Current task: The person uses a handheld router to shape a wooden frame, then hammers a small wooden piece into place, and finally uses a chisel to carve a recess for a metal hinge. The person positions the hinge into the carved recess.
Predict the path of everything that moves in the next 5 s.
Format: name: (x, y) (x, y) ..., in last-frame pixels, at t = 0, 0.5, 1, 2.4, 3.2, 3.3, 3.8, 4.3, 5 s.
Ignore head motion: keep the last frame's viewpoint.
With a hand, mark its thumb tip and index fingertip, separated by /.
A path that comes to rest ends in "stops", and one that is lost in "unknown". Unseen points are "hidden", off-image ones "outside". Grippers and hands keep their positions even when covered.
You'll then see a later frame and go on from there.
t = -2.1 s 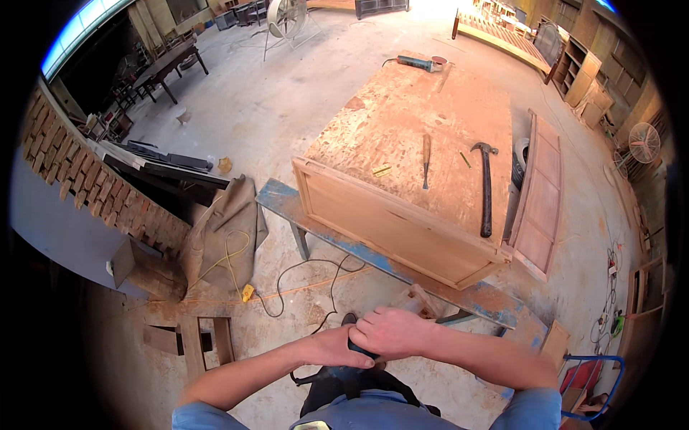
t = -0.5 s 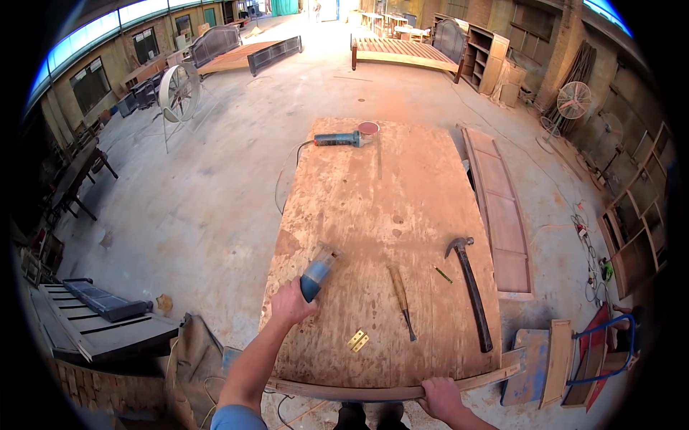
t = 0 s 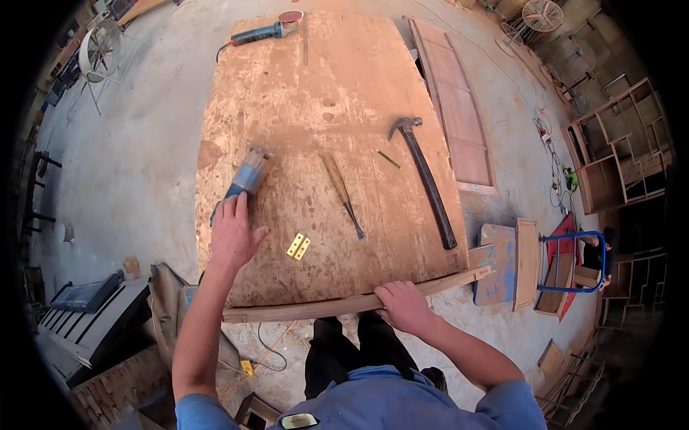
light wooden cabinet door frame: (361, 303) (339, 301) (344, 302) (343, 310) (365, 300) (365, 300) (365, 300) (365, 300) (364, 291)
wooden-handled chisel: (342, 193) (342, 193) (342, 193) (337, 195) (369, 324) (352, 317) (347, 313) (336, 306) (436, 267)
claw hammer: (424, 177) (424, 177) (424, 177) (424, 177) (424, 177) (424, 177) (422, 175) (494, 227) (487, 225)
left hand: (263, 235)/(243, 199) (344, 309)/(340, 294) (336, 316)/(332, 307) (364, 322)/(346, 294) (365, 287)/(361, 280) (357, 285)/(352, 278) (354, 287)/(349, 280) (349, 285)/(348, 279) (434, 278)/(431, 263)
right hand: (379, 313)/(380, 296) (432, 295)/(432, 277) (424, 301)/(430, 289) (336, 206)/(344, 199) (381, 301)/(377, 281) (400, 263)/(404, 237) (434, 221)/(435, 220) (475, 278)/(477, 271) (472, 268)/(472, 263)

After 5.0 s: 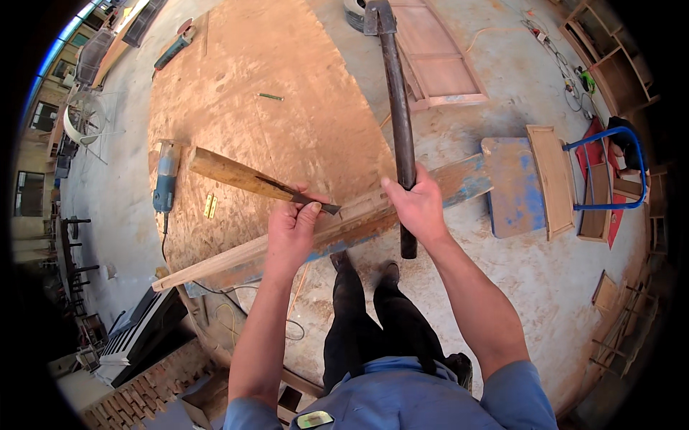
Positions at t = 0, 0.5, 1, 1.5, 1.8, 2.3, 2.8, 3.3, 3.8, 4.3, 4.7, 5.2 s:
wooden-handled chisel: (264, 185) (283, 174) (283, 157) (285, 152) (284, 153) (309, 146) (325, 149) (361, 161) (363, 154) (361, 154) (356, 154) (342, 146)
claw hammer: (399, 118) (392, 120) (395, 120) (397, 118) (398, 118) (400, 119) (403, 115) (507, 137) (519, 160) (521, 186) (517, 212) (499, 242)
left hand: (314, 203)/(308, 186) (328, 201)/(331, 196) (329, 196)/(333, 191) (333, 195)/(335, 186) (333, 195)/(335, 188) (341, 198)/(341, 190) (344, 200)/(343, 192) (359, 197)/(355, 188) (362, 195)/(359, 182) (361, 195)/(358, 182) (358, 196)/(357, 182) (349, 198)/(346, 193)
right hand: (384, 181)/(395, 175) (381, 179)/(394, 175) (382, 177)/(392, 173) (382, 175)/(392, 174) (383, 175)/(393, 172) (384, 173)/(395, 172) (388, 173)/(398, 172) (483, 166)/(483, 148) (500, 195)/(498, 169) (506, 211)/(505, 190) (502, 227)/(504, 214) (487, 257)/(491, 252)

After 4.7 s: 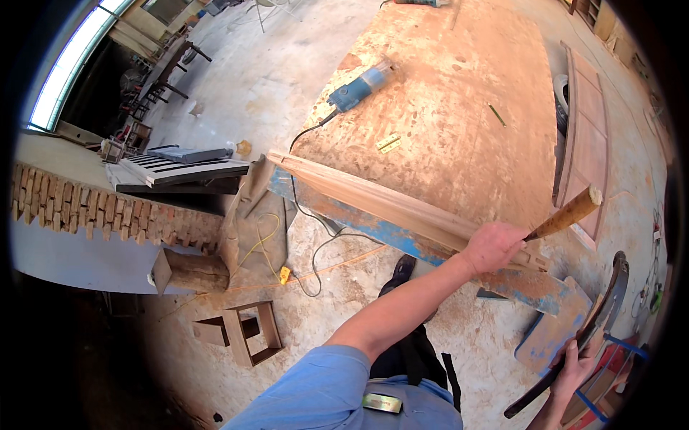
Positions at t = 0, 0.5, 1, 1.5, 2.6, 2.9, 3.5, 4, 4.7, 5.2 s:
wooden-handled chisel: (556, 221) (546, 207) (515, 179) (512, 173) (516, 207) (512, 215) (503, 174) (514, 183) stops
claw hammer: (587, 336) (566, 347) (555, 354) (553, 355) (599, 260) (601, 269) (599, 278) (597, 296) (589, 295) (615, 290)
left hand: (520, 245)/(526, 235) (514, 241)/(514, 236) (507, 233)/(509, 229) (507, 231)/(510, 228) (512, 240)/(510, 239) (511, 240)/(513, 239) (505, 234)/(506, 232) (512, 238)/(513, 236) (507, 243)/(508, 239) (512, 238)/(513, 236)
right hand: (574, 339)/(577, 332) (551, 352)/(555, 351) (539, 360)/(543, 357) (539, 360)/(543, 354) (590, 308)/(618, 265) (594, 307)/(625, 261) (582, 327)/(611, 288) (576, 341)/(603, 313) (578, 337)/(610, 292) (590, 342)/(622, 308)

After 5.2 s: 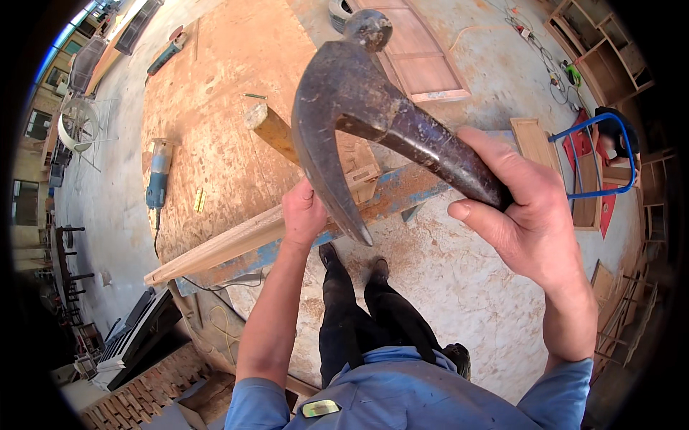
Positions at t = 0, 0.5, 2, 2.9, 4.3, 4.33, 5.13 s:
wooden-handled chisel: (282, 140) (299, 149) hidden (283, 149) (250, 167) (250, 165) (257, 157)
claw hammer: (420, 134) (425, 98) (395, 176) (416, 165) (449, 237) (449, 237) (440, 241)
left hand: (326, 180)/(327, 177) (332, 181)/(332, 180) (335, 186)/(334, 182) (328, 181)/(327, 184) (301, 189)/(302, 186) (301, 189)/(302, 186) (305, 186)/(305, 182)
right hand: (451, 214)/(460, 138) (451, 205)/(467, 103) (443, 229)/(438, 152) (446, 226)/(451, 166) (450, 265)/(454, 238) (450, 266)/(454, 239) (442, 268)/(444, 242)

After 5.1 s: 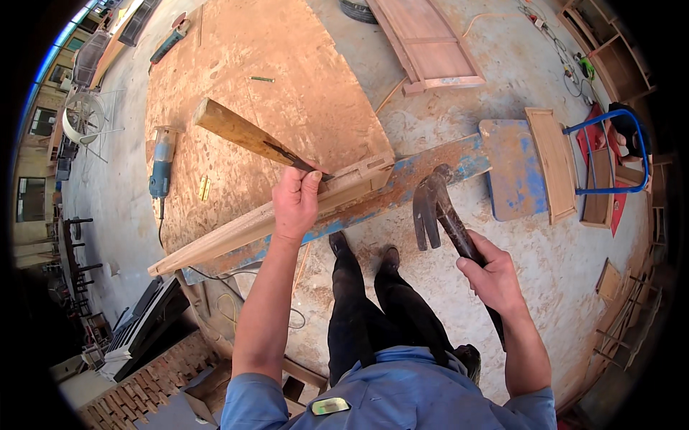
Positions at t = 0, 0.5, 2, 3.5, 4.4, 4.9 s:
wooden-handled chisel: (262, 142) (262, 143) (304, 153) hidden (306, 165) (282, 132)
claw hammer: (458, 234) (458, 234) (448, 192) (408, 200) (429, 184) (385, 219)
left hand: (314, 172)/(314, 168) (316, 170)/(319, 170) (331, 178)/(328, 176) (323, 183)/(319, 177) (334, 175)/(329, 170) (330, 186)/(327, 173)
right hand: (458, 263)/(461, 235) (458, 263)/(461, 236) (461, 244)/(468, 195) (451, 259)/(450, 178) (462, 256)/(474, 175) (440, 279)/(442, 194)

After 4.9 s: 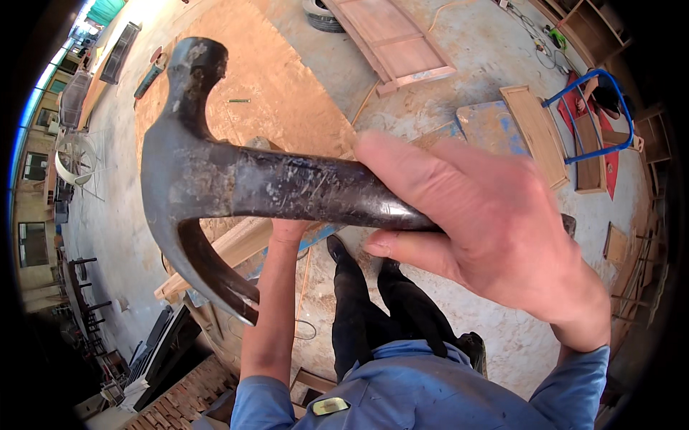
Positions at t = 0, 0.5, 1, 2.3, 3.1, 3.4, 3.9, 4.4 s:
wooden-handled chisel: (262, 145) (262, 145) hidden (260, 150) (261, 177) (261, 177) (264, 176) hidden
claw hammer: (328, 190) (385, 155) (360, 178) (394, 155) (444, 170) (439, 168) (414, 146) (325, 152)
left hand: (313, 190)/(308, 177) (310, 172)/(307, 166) (314, 179)/(311, 166) (305, 168)/(305, 166) (314, 175)/(310, 170) (314, 175)/(312, 170) (317, 174)/(317, 171) (322, 180)/(322, 173)
right hand: (397, 242)/(372, 158) (424, 213)/(420, 143) (417, 233)/(407, 154) (430, 213)/(431, 144) (461, 219)/(467, 177) (458, 216)/(464, 176) (441, 199)/(443, 143) (391, 200)/(353, 118)

